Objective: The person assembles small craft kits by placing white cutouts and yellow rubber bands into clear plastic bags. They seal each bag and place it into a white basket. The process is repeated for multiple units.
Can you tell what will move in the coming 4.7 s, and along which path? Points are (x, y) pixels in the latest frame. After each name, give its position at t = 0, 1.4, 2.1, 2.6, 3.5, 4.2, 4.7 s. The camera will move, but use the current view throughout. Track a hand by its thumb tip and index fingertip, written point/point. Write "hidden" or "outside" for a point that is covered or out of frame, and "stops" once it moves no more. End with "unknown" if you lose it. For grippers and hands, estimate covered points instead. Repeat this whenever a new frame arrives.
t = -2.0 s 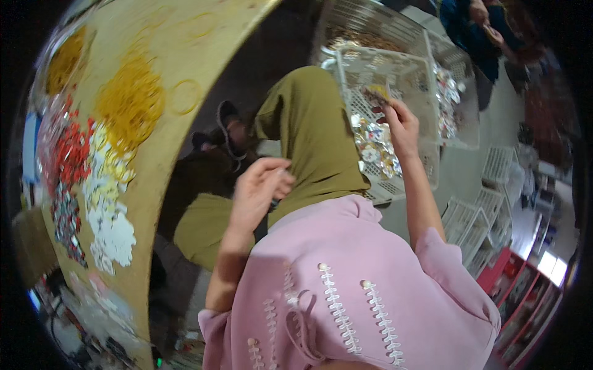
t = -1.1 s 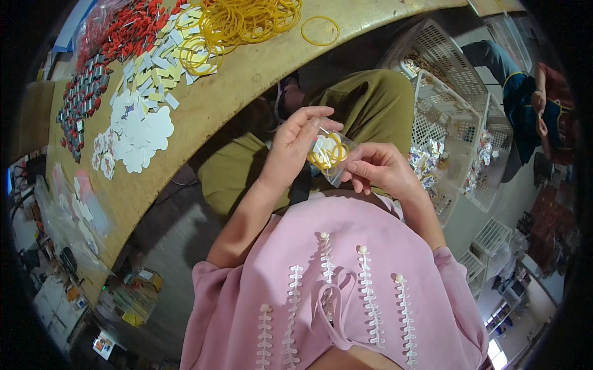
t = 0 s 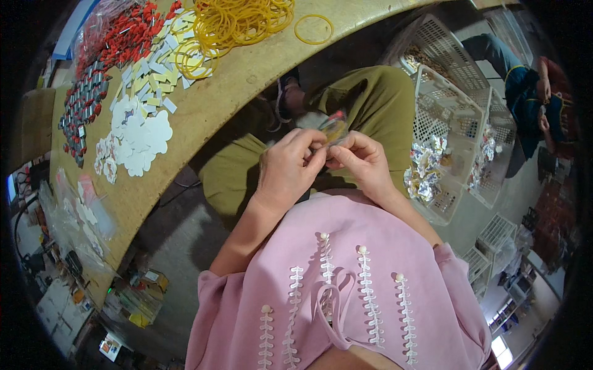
clear zip bag of craft parts: (334, 129) (326, 150) (322, 143) (321, 141) (327, 139) (340, 129) (337, 124)
bunch of yellow rubber bands: hidden (325, 146) (316, 144) (306, 140) (293, 135) (276, 103) hidden
left hand: (319, 146)/(317, 142) (312, 153)/(306, 145) (293, 140)/(298, 137) (287, 138)/(290, 132) (272, 134)/(276, 129) (248, 88)/(249, 84) (290, 102)/(280, 83)
right hand: (334, 148)/(335, 154) (327, 150)/(331, 144) (331, 143)/(328, 135) (336, 137)/(332, 136) (340, 128)/(330, 129) (355, 122)/(344, 120) (375, 116)/(352, 115)

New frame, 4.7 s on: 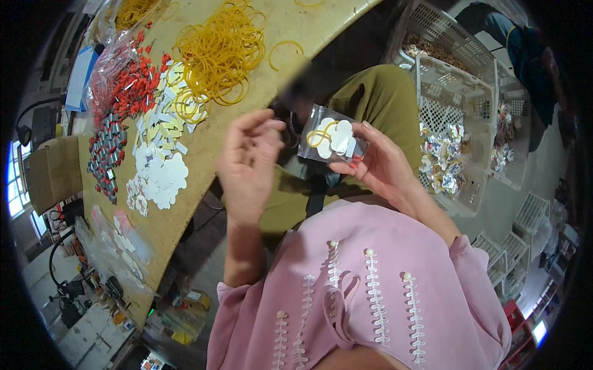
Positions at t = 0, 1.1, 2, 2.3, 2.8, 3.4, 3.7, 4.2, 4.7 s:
clear zip bag of craft parts: (332, 138) (329, 150) (325, 167) (383, 138) hidden hidden hidden hidden hidden
clear zip bag of craft parts: hidden hidden hidden hidden hidden (403, 118) (353, 151) (347, 143) (334, 146)
bunch of yellow rubber bands: hidden hidden hidden hidden hidden (405, 117) (353, 159) (350, 151) (340, 150)
left hand: (277, 130)/(267, 114) (305, 153)/(304, 156) (323, 160)/(320, 160) (336, 174)/(335, 174) (327, 159)/(327, 160) (348, 142)/(368, 135) (338, 155)/(342, 135) (328, 158)/(330, 133) (320, 149)/(318, 135)
right hand: (366, 123)/(345, 127) (353, 139)/(337, 136) (335, 161)/(334, 157) (410, 126)/(406, 125) (444, 160)/(445, 160) (421, 128)/(420, 120) (375, 158)/(366, 149) (354, 166)/(351, 163) (354, 169)/(351, 170)

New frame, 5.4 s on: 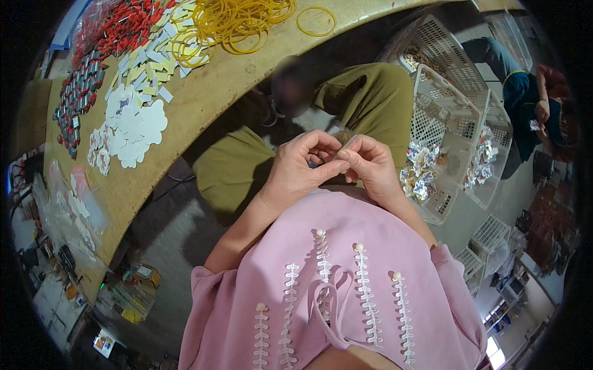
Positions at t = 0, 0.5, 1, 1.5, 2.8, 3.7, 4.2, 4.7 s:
clear zip bag of craft parts: (339, 144) (331, 130) (329, 131) (329, 150) (324, 133) (330, 137) (327, 137) (329, 133)
bunch of yellow rubber bands: (334, 131) (331, 131) (334, 130) (331, 151) (304, 133) (297, 148) (295, 147) (292, 143)
left hand: (342, 163)/(339, 148) (322, 145)/(320, 143) (313, 140)/(321, 131) (309, 151)/(308, 144) (291, 126)/(293, 127) (299, 145)/(307, 138) (313, 152)/(311, 150) (305, 138)/(302, 136)
right hand: (345, 150)/(346, 159) (337, 150)/(338, 159) (329, 152)/(319, 156) (348, 134)/(334, 133) (338, 133)/(335, 123) (331, 136)/(339, 127) (329, 138)/(335, 131) (331, 136)/(335, 123)

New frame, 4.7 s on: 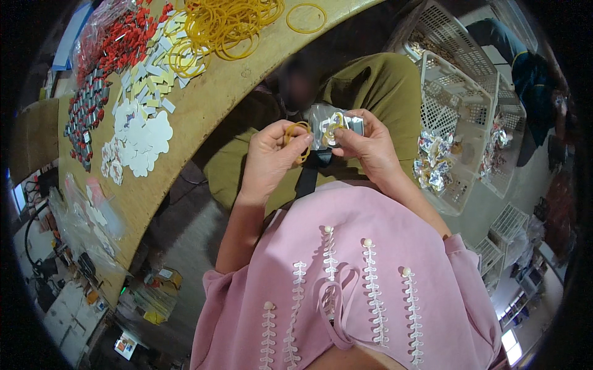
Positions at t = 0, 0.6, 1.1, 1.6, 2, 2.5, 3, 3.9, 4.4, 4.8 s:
clear zip bag of craft parts: (335, 129) (337, 127) (338, 124) (334, 133) (337, 127) (336, 114) (330, 109) (328, 150) (376, 131) hidden
bunch of yellow rubber bands: (297, 142) (251, 92) hidden hidden hidden hidden hidden hidden hidden hidden
left hand: (310, 136)/(307, 134) (255, 72)/(252, 66) (299, 125)/(304, 119) (316, 146)/(314, 144) (303, 133)/(300, 135) (192, 56)/(165, 36) (300, 99)/(312, 99) (324, 135)/(319, 135) (331, 150)/(330, 148) (311, 132)/(313, 135)
right hand: (337, 131)/(341, 119) (341, 130)/(345, 117) (344, 126)/(348, 112) (333, 133)/(339, 121) (339, 128)/(342, 116) (364, 112)/(346, 103) (370, 108)/(338, 101) (339, 139)/(339, 134) (395, 123)/(395, 124) (489, 149)/(491, 143)

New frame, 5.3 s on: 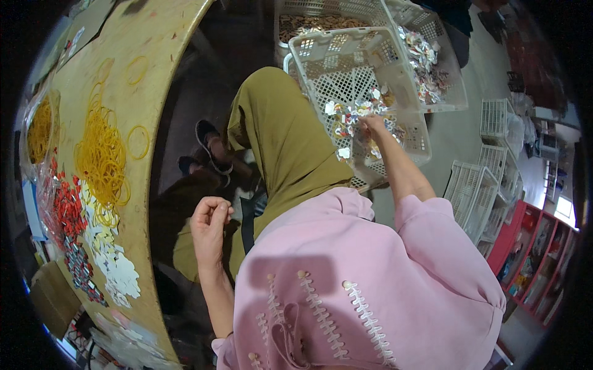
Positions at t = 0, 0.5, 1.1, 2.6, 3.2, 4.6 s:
clear zip bag with purple cutout: hidden (269, 135) (237, 188) (239, 194) (232, 206) (235, 199)
bunch of yellow rubber bands: hidden hidden (230, 173) (235, 185) (229, 209) hidden
left hand: (224, 203)/(226, 205) (234, 181)/(232, 150) (225, 204)/(218, 181) (238, 211)/(227, 192) (218, 211)/(209, 214) (227, 209)/(225, 209)
right hand: (357, 116)/(360, 119) (295, 126)/(297, 128) (253, 168)/(254, 168) (257, 174)/(258, 172) (255, 210)/(256, 213) (238, 200)/(250, 203)

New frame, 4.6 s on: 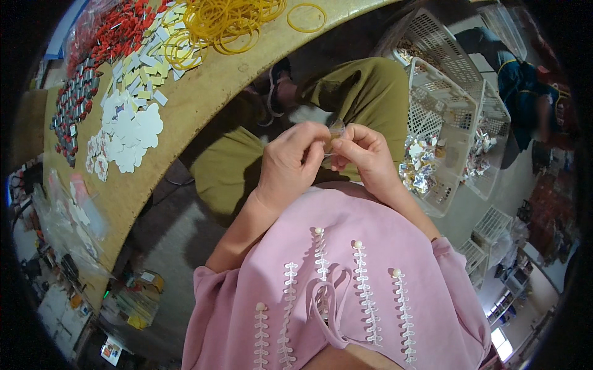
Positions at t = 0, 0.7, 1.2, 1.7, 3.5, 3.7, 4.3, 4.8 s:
clear zip bag with purple cutout: (335, 137) (315, 116) (319, 125) (321, 130) (316, 146) (316, 145) (321, 143) (322, 142)
bunch of yellow rubber bands: hidden hidden (318, 116) (318, 119) (310, 144) (309, 143) (311, 139) (302, 136)
left hand: (319, 141)/(320, 139) (287, 123)/(291, 125) (292, 138)/(294, 133) (289, 132)/(299, 144) (291, 143)/(290, 136) (291, 141)/(288, 135) (299, 143)/(294, 139) (286, 132)/(282, 121)
right hand: (336, 140)/(343, 150) (359, 116)/(333, 117) (346, 134)/(335, 124) (351, 129)/(342, 125) (331, 142)/(325, 128) (331, 139)/(324, 126) (330, 131)/(323, 126) (328, 130)/(323, 125)

